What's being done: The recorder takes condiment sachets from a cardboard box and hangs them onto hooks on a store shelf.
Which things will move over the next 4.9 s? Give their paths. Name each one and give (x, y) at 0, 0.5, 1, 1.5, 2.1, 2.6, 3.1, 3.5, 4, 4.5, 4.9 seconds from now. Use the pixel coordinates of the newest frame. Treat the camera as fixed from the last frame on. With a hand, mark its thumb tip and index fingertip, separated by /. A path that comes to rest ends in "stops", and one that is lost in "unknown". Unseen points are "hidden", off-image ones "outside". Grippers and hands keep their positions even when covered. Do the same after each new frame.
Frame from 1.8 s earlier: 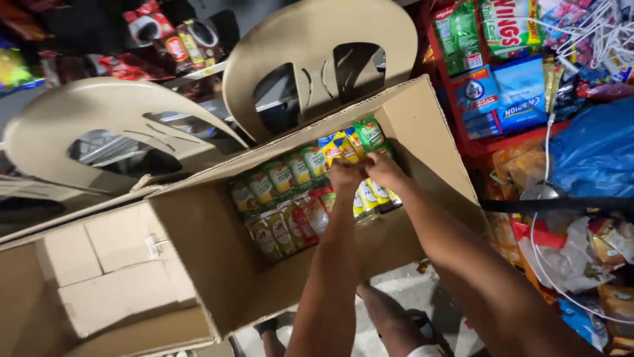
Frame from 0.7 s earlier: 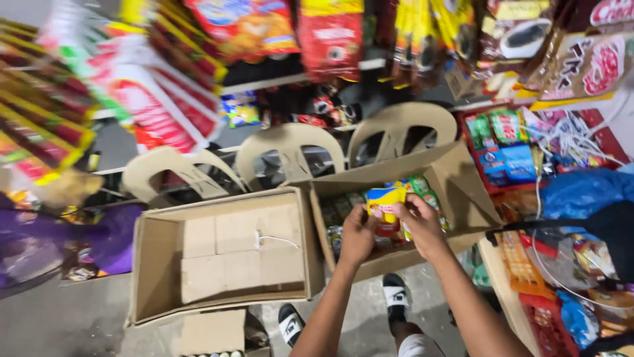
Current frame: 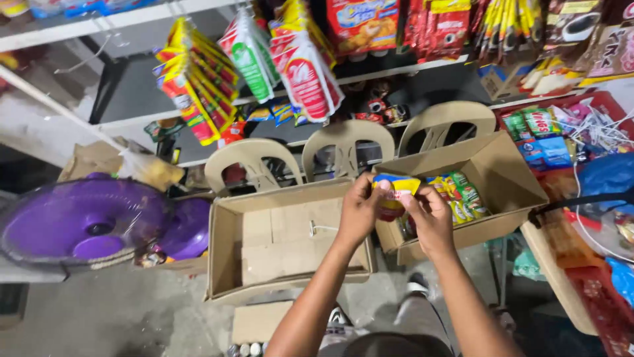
yellow Mang Tomas sauce sachet: (393, 195) (368, 204) (304, 194) (162, 163) (86, 129) (85, 120) (86, 121) (84, 121) (84, 121) (103, 112) (118, 72)
left hand: (386, 184)/(388, 188) (348, 178)/(350, 180) (278, 188)/(254, 169) (125, 161)/(109, 144) (35, 120)/(26, 100) (41, 112)/(33, 92) (39, 112)/(32, 91) (34, 112)/(27, 91) (35, 110)/(29, 91) (56, 103)/(51, 85) (93, 78)/(81, 57)
right hand: (406, 198)/(406, 192) (380, 203)/(379, 197) (316, 186)/(320, 178) (159, 152)/(154, 136) (78, 118)/(66, 100) (78, 111)/(67, 93) (81, 112)/(70, 95) (82, 113)/(71, 95) (83, 113)/(74, 95) (105, 108)/(97, 90) (122, 87)/(117, 59)

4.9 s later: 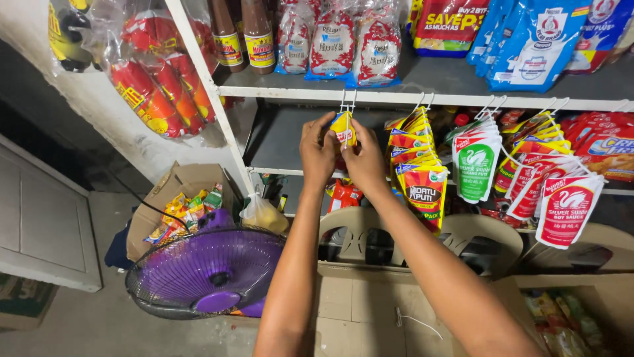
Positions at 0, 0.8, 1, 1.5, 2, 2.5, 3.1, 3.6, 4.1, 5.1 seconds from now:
yellow Mang Tomas sauce sachet: (343, 131) (351, 119) stops
yellow Mang Tomas sauce sachet: hidden hidden hidden hidden hidden hidden (594, 313) (594, 313) (545, 293) (547, 316)
left hand: (329, 134)/(332, 114) (335, 169)/(329, 145) (362, 230)/(353, 205) (495, 341)/(488, 314) outside outside outside outside/(621, 352) (551, 315)/(539, 309) (543, 322)/(537, 329)
right hand: (345, 146)/(353, 120) (358, 167)/(367, 137) (401, 221)/(405, 190) (562, 328)/(556, 298) outside outside outside outside/(632, 341) (554, 309)/(549, 306) (567, 326)/(554, 320)

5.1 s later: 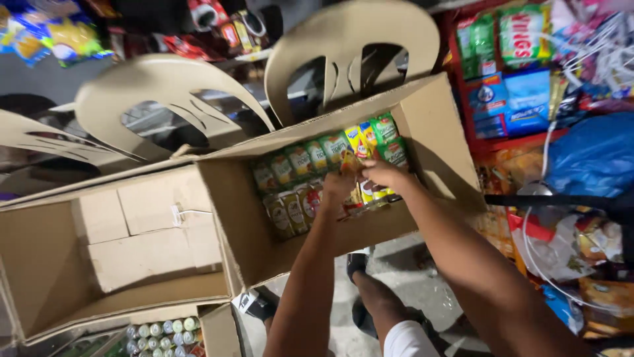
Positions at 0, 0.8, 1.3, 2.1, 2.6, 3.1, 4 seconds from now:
yellow Mang Tomas sauce sachet: (350, 165) (318, 244) outside outside outside outside outside
left hand: (354, 170)/(354, 177) (311, 274)/(310, 253) outside outside outside outside outside
right hand: (362, 172)/(356, 167) (334, 233)/(337, 232) outside/(217, 338) outside outside outside outside

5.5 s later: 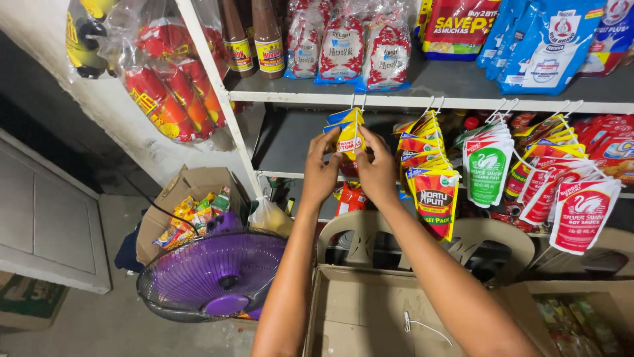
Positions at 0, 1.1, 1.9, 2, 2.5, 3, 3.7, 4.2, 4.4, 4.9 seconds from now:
yellow Mang Tomas sauce sachet: (348, 141) (358, 130) stops
left hand: (338, 156)/(337, 130) (367, 224)/(362, 199) outside outside outside outside outside (633, 355)/(623, 342) (584, 330)/(576, 325) (550, 304)/(546, 296)
right hand: (358, 150)/(361, 127) (377, 220)/(377, 199) outside outside outside outside outside (619, 320)/(613, 309) (600, 313)/(583, 299) (576, 300)/(567, 294)

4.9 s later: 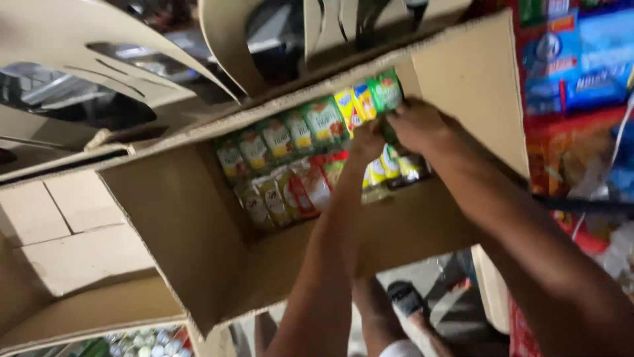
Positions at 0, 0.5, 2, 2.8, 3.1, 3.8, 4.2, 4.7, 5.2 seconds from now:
left hand: (381, 137)/(381, 126) (380, 134)/(381, 130) outside unknown
right hand: (393, 128)/(389, 121) (395, 138)/(396, 137) outside unknown

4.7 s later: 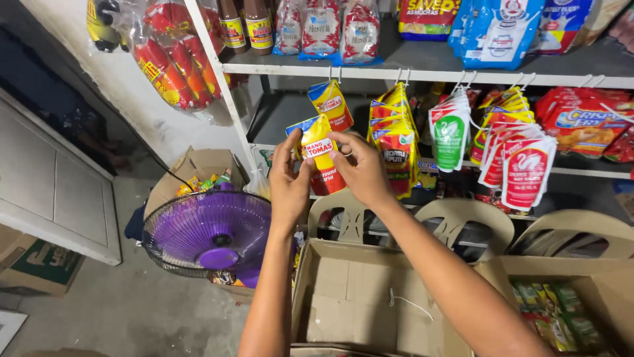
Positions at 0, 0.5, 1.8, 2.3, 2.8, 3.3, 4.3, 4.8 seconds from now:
yellow Mang Tomas sauce sachet: (318, 155) (313, 146) (334, 102) (337, 110) (337, 110) (337, 110) hidden hidden
left hand: (311, 161)/(298, 129) (304, 150)/(292, 121) (333, 130)/(322, 100) (386, 223)/(377, 194) (556, 322)/(546, 290) outside outside outside/(631, 339)
right hand: (331, 155)/(329, 136) (323, 146)/(322, 127) (344, 129)/(346, 100) (405, 217)/(402, 197) (580, 313)/(573, 293) outside outside outside/(626, 333)

